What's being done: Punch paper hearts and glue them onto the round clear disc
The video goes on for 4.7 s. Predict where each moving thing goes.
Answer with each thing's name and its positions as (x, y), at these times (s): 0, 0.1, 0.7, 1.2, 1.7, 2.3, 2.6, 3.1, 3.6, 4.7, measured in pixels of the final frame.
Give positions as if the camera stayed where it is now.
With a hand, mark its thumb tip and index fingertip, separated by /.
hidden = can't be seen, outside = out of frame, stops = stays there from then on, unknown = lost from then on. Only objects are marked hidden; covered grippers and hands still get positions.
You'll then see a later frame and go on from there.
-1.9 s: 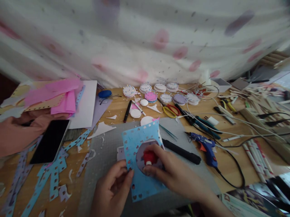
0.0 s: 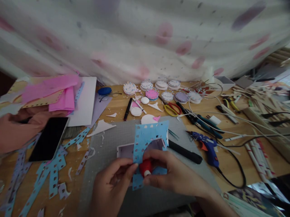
blue paper sheet with heart holes: (144, 145) (147, 143) (159, 148) (160, 146) (149, 140) (145, 147) (142, 147) (154, 149) (158, 153) (150, 141)
red heart punch: (145, 168) (145, 169) (146, 164) (145, 166) (144, 154) (149, 154) (147, 158) (145, 168) (147, 169) (145, 162)
left hand: (136, 166)/(136, 165) (135, 164)/(135, 164) (138, 159)/(140, 160) (149, 175)/(147, 153) (135, 161)/(134, 148) (129, 165)/(132, 160) (131, 164)/(135, 159) (132, 169)/(136, 163) (133, 173)/(140, 166) (128, 161)/(130, 156)
right hand: (140, 187)/(143, 173) (140, 188)/(142, 174) (144, 173)/(145, 173) (146, 172)/(143, 173) (139, 165)/(143, 160) (148, 163)/(143, 155) (143, 167)/(143, 157) (140, 183)/(143, 172) (137, 182)/(148, 179) (140, 173)/(141, 167)

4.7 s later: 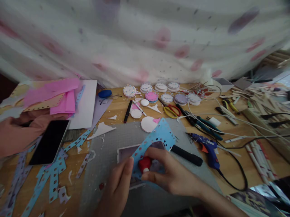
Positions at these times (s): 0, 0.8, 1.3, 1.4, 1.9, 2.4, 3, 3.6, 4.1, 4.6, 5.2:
blue paper sheet with heart holes: (150, 143) (142, 145) (138, 149) (137, 150) (137, 153) (128, 158) (135, 170) (134, 171) (143, 159) (147, 158) (154, 159)
red heart punch: (145, 165) (148, 163) (147, 167) (147, 167) (151, 167) (155, 171) (144, 175) (144, 175) (141, 181) (143, 179) (144, 175)
left hand: (129, 163)/(131, 158) (135, 167)/(138, 163) (133, 171)/(135, 162) (133, 169)/(132, 161) (133, 166)/(130, 165) (118, 154)/(116, 152) (130, 153)/(133, 156) (131, 152)/(133, 155) (134, 153)/(137, 154) (135, 157)/(140, 154) (150, 187)/(144, 157)
right hand: (140, 175)/(141, 170) (148, 175)/(139, 157) (149, 181)/(142, 165) (148, 182)/(147, 174) (146, 184)/(147, 170) (153, 192)/(151, 171) (146, 170)/(143, 184) (145, 169)/(141, 181) (139, 190)/(140, 187) (137, 194)/(142, 187) (148, 182)/(142, 182)

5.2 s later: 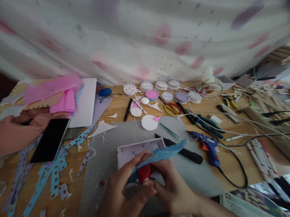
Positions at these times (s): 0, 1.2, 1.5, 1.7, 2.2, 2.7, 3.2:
blue paper sheet with heart holes: (154, 157) (130, 146) (124, 154) (116, 158) (112, 129) (119, 133) (132, 142)
red heart punch: (144, 173) (157, 164) (157, 161) (159, 164) (158, 176) (168, 195) (184, 170)
left hand: (149, 184)/(144, 155) (129, 158)/(136, 161) (117, 161)/(114, 150) (108, 166)/(104, 154) (64, 202)/(64, 168) (85, 189)/(84, 168) (111, 158)/(109, 154)
right hand: (147, 180)/(142, 180) (150, 170)/(147, 159) (152, 164)/(148, 155) (154, 166)/(151, 155) (151, 179)/(150, 165) (162, 209)/(155, 176) (184, 185)/(170, 160)

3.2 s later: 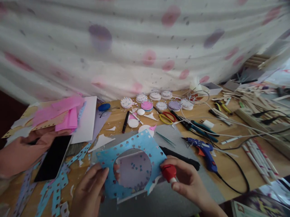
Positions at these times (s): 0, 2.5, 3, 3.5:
red heart punch: (169, 173) hidden (166, 128) (166, 128)
pale lilac paper box: (134, 173) (134, 169) (109, 170) (106, 172)
round clear disc with white center: (133, 123) (133, 123) (133, 123) (143, 129)
left hand: (110, 168)/(109, 165) (117, 188)/(115, 158) (97, 188)/(83, 167) (97, 188)/(80, 166)
right hand: (173, 188)/(162, 167) (167, 132)/(163, 130) (136, 128)/(134, 123) (136, 120)/(136, 120)

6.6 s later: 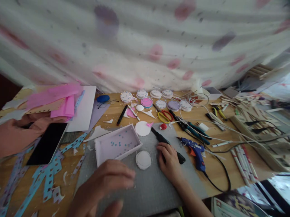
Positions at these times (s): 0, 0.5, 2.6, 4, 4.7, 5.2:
pale lilac paper box: (117, 145) (115, 142) (118, 143) (121, 147) (121, 148) (116, 130)
teal tweezers: hidden hidden (165, 140) (134, 150) (143, 147) (174, 148)
long black utility knife: (166, 143) (167, 138) (160, 132) stops
left hand: (118, 188)/(129, 181) (107, 160)/(115, 159) (135, 175)/(139, 163) (116, 165)/(125, 160) (115, 164)/(125, 159) (115, 140)/(119, 138)
right hand: (161, 153)/(156, 149) (161, 146)/(154, 142) (157, 142)/(161, 139) (140, 151)/(137, 155) (144, 149)/(140, 150) (165, 146)/(165, 146)

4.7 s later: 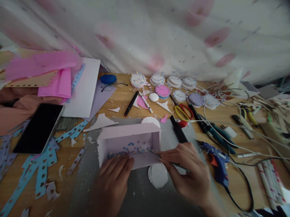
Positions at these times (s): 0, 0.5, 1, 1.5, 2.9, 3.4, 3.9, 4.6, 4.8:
pale lilac paper box: (129, 146) (124, 123) (124, 118) stops
round clear disc with white center: (158, 175) (158, 175) (159, 170) (142, 156) (143, 151) stops
teal tweezers: (168, 160) (235, 181) (226, 181) (188, 146) (180, 153) (177, 152) (178, 154) (146, 169) (142, 176)
left hand: (122, 168)/(134, 162) (122, 137)/(128, 134) (158, 180)/(168, 159) (146, 147)/(150, 137) (144, 149)/(150, 153) (145, 151)/(151, 154) (146, 151)/(152, 155) (149, 158)/(147, 172) (142, 153)/(144, 169)
right hand: (164, 157)/(161, 161) (204, 166)/(213, 173) (210, 172)/(211, 175) (178, 143)/(178, 144) (174, 154)/(177, 152) (173, 153)/(176, 152) (174, 155)/(176, 154) (151, 182)/(142, 183) (168, 184)/(158, 181)

